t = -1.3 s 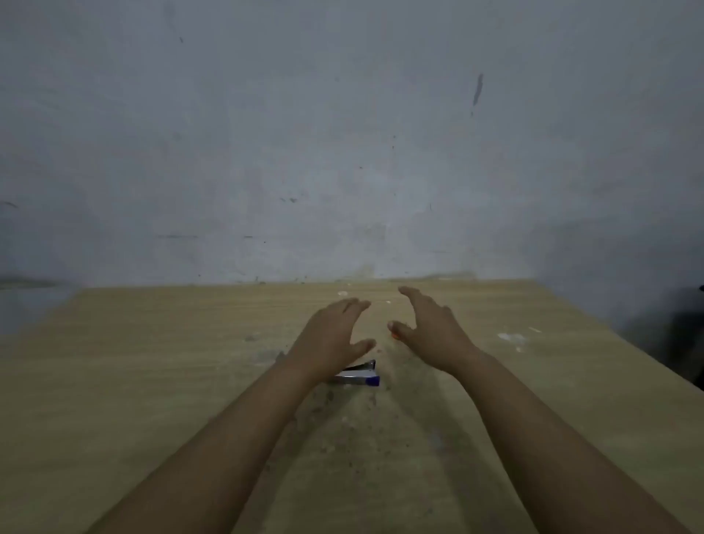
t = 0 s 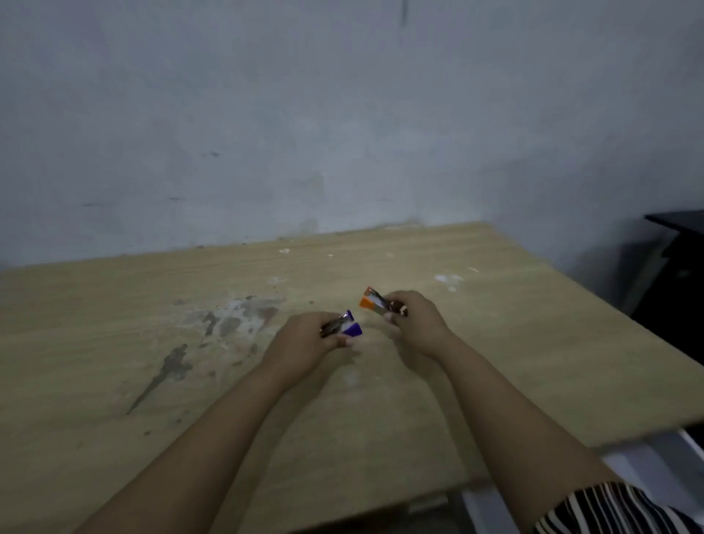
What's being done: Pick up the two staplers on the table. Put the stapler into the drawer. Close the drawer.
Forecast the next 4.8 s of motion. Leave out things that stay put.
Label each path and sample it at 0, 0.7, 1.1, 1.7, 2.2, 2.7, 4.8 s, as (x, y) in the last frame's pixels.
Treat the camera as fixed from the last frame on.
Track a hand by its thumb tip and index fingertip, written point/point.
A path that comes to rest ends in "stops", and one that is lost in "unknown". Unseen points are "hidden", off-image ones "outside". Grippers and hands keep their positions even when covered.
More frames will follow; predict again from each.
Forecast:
purple and silver stapler: (340, 327) (633, 497) (600, 528) (560, 506) (565, 523) outside hidden
orange and silver stapler: (382, 304) (647, 460) (626, 496) (592, 472) (625, 513) (625, 513) hidden
white desk drawer: (621, 479) (621, 479) (621, 479) (621, 479) (621, 479) (615, 532) (516, 496)
left hand: (355, 339)/(346, 328) (624, 501)/(613, 466) outside/(592, 501) (556, 520)/(541, 497) outside outside (534, 473)/(539, 422)
right hand: (389, 316)/(383, 303) (651, 480)/(628, 450) (646, 519)/(616, 491) (608, 478)/(601, 457) outside outside (548, 441)/(546, 427)

